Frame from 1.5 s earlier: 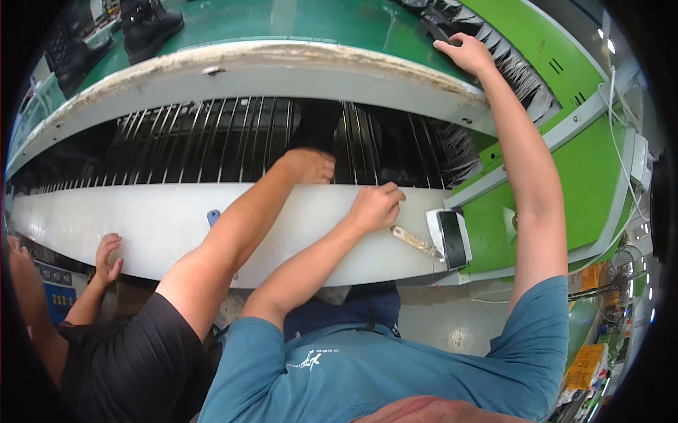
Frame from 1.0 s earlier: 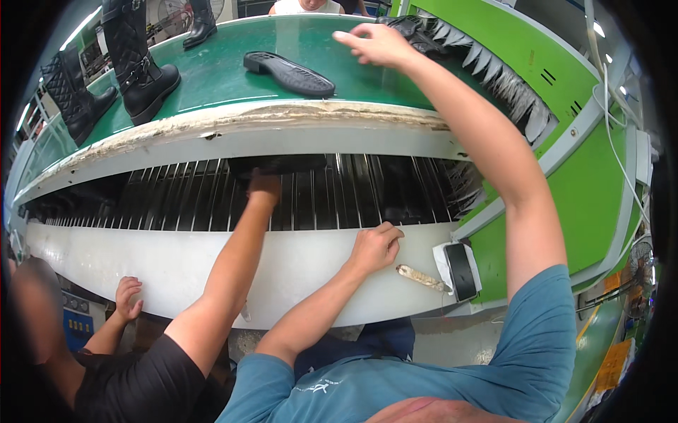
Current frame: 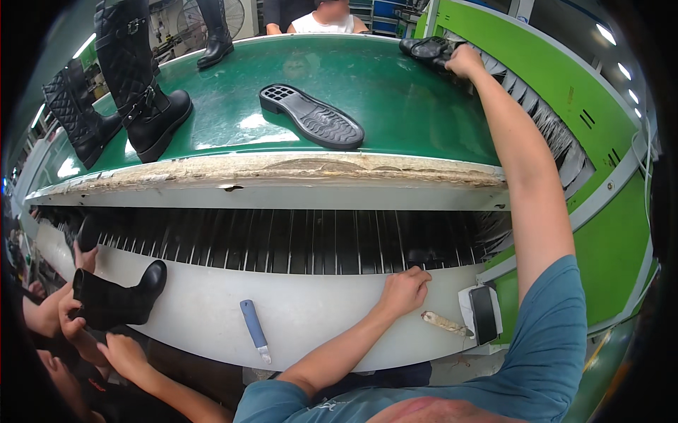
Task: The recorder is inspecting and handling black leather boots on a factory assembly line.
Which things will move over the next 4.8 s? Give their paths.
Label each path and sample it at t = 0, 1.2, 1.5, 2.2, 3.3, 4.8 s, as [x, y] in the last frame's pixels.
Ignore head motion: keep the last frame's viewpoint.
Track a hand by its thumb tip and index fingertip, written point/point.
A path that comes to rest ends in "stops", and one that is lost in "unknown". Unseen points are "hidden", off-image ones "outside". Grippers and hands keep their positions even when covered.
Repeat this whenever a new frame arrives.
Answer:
black rubber sole: hidden hidden [435, 81] [424, 77] [326, 204] [347, 302]
tall black leather boot: [434, 53] [446, 52] [473, 107] [497, 121] [489, 97] [523, 239]
left hand: [422, 284]/[427, 280] [422, 283]/[427, 279] [424, 280]/[431, 277] [414, 83]/[372, 56] [260, 88]/[269, 78] [329, 243]/[329, 235]
right hand: [448, 66]/[452, 62] [471, 34]/[465, 24] [480, 114]/[476, 104] [467, 125]/[463, 118] [494, 74]/[487, 57] [511, 282]/[514, 292]

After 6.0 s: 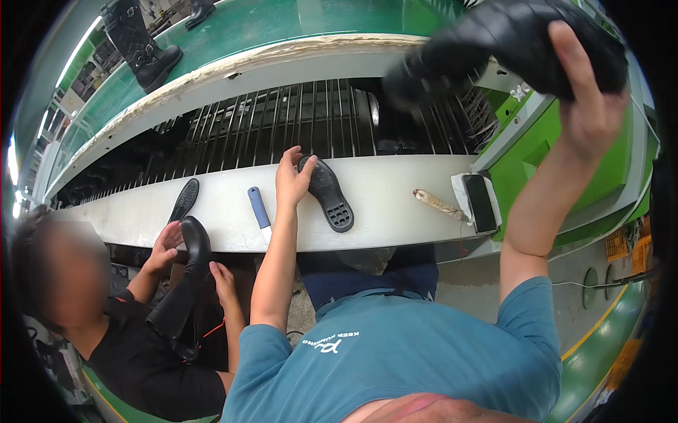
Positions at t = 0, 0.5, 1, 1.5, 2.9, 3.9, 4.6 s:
tall black leather boot: [503, 48] [412, 157] [425, 164] [418, 174] [410, 256] [409, 242] [447, 234]
left hand: [311, 157]/[301, 150] [402, 153]/[405, 96] [444, 141]/[440, 124] [452, 136]/[451, 127] [418, 198]/[392, 143] [417, 183]/[411, 168] [378, 154]/[425, 164]
right hand: [548, 44]/[542, 24] [446, 179]/[459, 162] [443, 170]/[457, 162] [436, 165]/[424, 173] [396, 212]/[400, 177] [415, 208]/[389, 193] [428, 191]/[391, 225]

